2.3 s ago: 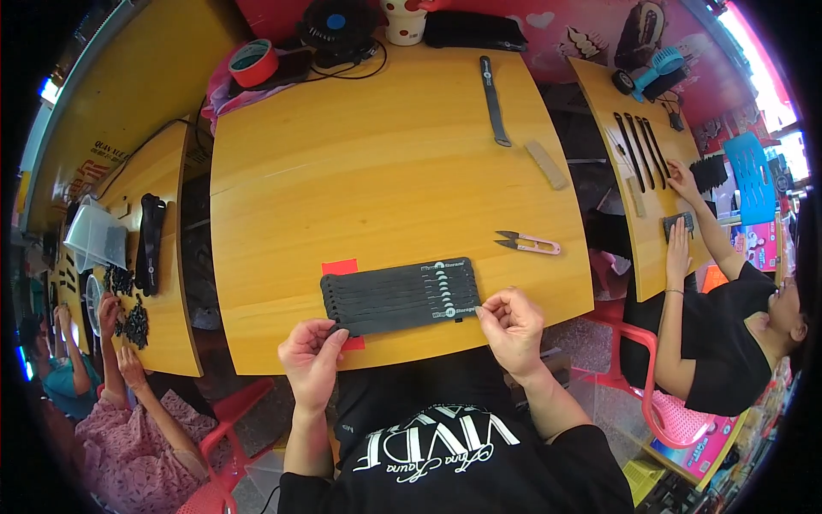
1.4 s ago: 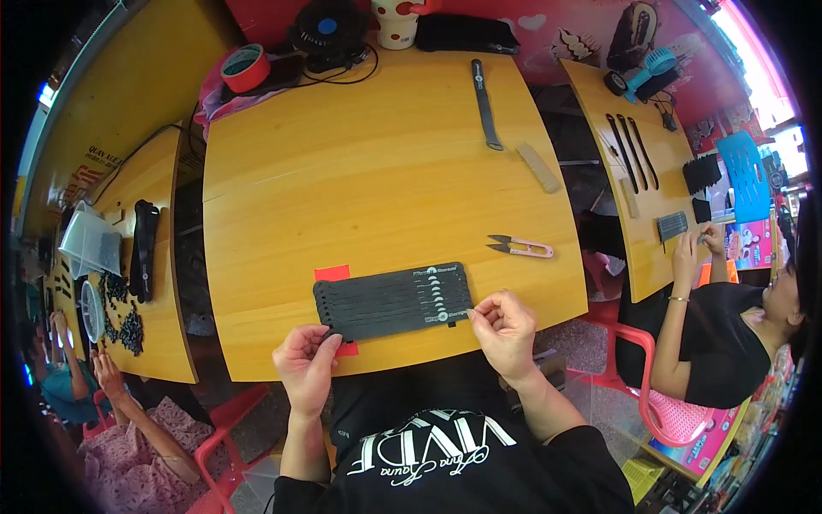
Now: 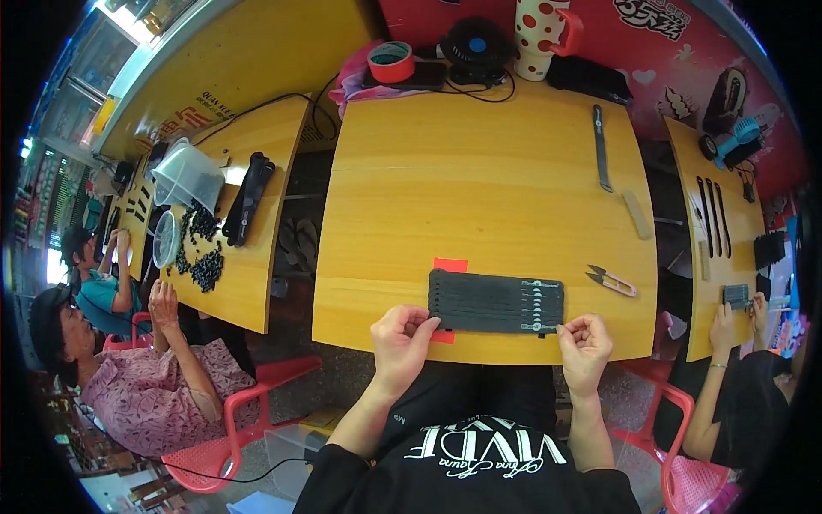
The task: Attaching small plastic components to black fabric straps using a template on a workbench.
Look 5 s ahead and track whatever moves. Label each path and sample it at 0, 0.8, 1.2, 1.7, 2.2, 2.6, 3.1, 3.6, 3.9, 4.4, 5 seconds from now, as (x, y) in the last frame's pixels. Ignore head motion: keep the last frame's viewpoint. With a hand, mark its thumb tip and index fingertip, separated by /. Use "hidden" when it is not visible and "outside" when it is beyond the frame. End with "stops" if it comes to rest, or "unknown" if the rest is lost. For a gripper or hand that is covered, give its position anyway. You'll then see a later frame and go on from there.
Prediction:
single black strap with white logo: (601, 148) (601, 148) (601, 148) (601, 148) (604, 169) (495, 373) (493, 398) (498, 327) stops
left hand: (435, 320)/(427, 319) (432, 318)/(423, 314) (455, 314)/(445, 274) (473, 310)/(469, 253) (435, 333)/(439, 312) (444, 357)/(455, 353) (443, 387)/(448, 378) (433, 320)/(435, 312) (434, 319)/(434, 313) (431, 321)/(430, 317) (430, 323)/(429, 320)
right hand: (560, 328)/(572, 328) (561, 328)/(572, 327) (560, 316)/(571, 320) (559, 305)/(571, 300) (572, 192)/(575, 189) (447, 428)/(449, 419) (549, 393)/(546, 389) (563, 332)/(562, 326) (560, 332)/(561, 327) stops

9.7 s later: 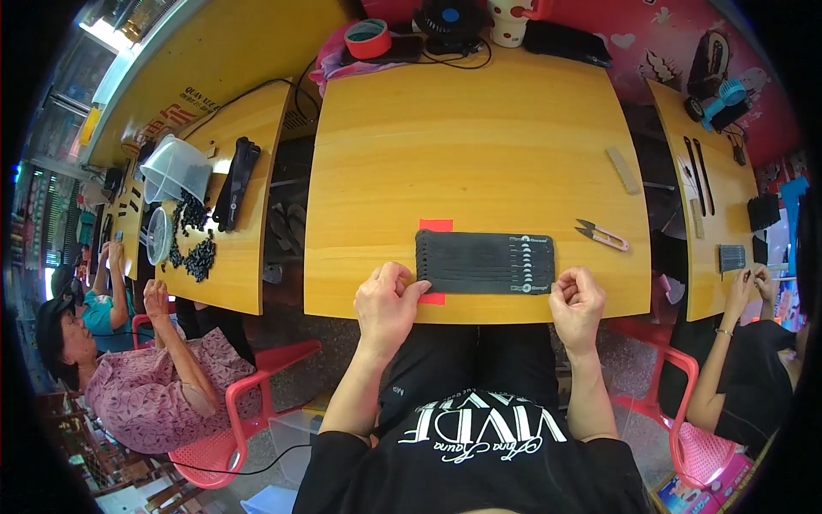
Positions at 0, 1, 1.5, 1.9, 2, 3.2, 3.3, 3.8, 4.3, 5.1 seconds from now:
left hand: (422, 284)/(405, 279) (482, 259)/(464, 204) (501, 278)/(490, 219) (496, 273)/(487, 218) (490, 275)/(481, 220) (520, 336)/(525, 296) (524, 337)/(521, 287) (528, 333)/(512, 273) (520, 330)/(510, 274) (464, 318)/(426, 274)
right hand: (559, 286)/(564, 284) (543, 239)/(549, 216) (506, 207)/(515, 177) (585, 211)/(591, 194) (586, 225)/(590, 211) (538, 234)/(541, 217) (539, 233)/(543, 223) (542, 245)/(544, 245) (538, 277)/(541, 273) (542, 256)/(549, 236)

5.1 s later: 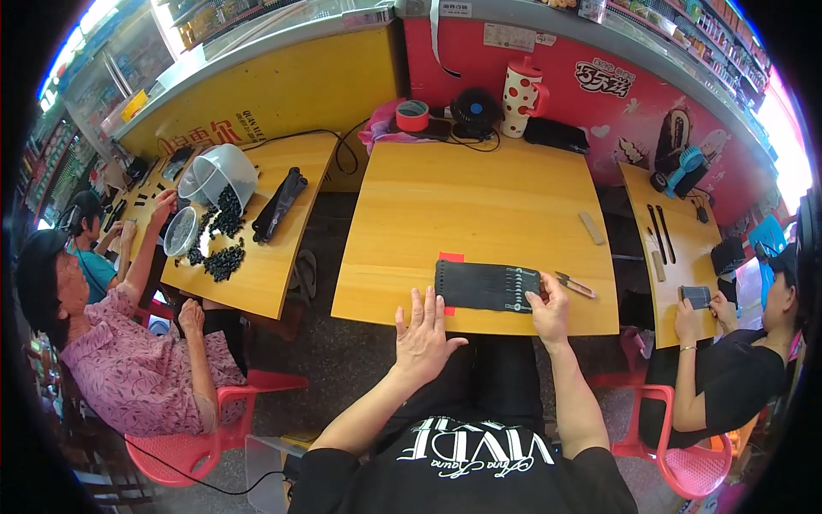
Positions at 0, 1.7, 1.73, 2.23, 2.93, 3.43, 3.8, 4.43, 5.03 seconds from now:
panel of joined black straps: (488, 287) (518, 247) (519, 241) (504, 235) (502, 241) (503, 236) (505, 231) (577, 169) (563, 131)
left hand: (464, 340)/(437, 299) (463, 253)/(471, 246) (470, 245)/(480, 237) (444, 240)/(476, 237) (441, 239)/(471, 233) (451, 241)/(473, 222) (458, 234)/(463, 224) (538, 163)/(541, 171) (533, 131)/(531, 136)
right hand: (528, 293)/(533, 277) (557, 262)/(557, 254) (560, 254)/(559, 248) (549, 251)/(543, 244) (551, 253)/(544, 242) (554, 246)/(545, 233) (553, 238)/(551, 224) (614, 181)/(611, 187) (591, 134)/(590, 140)

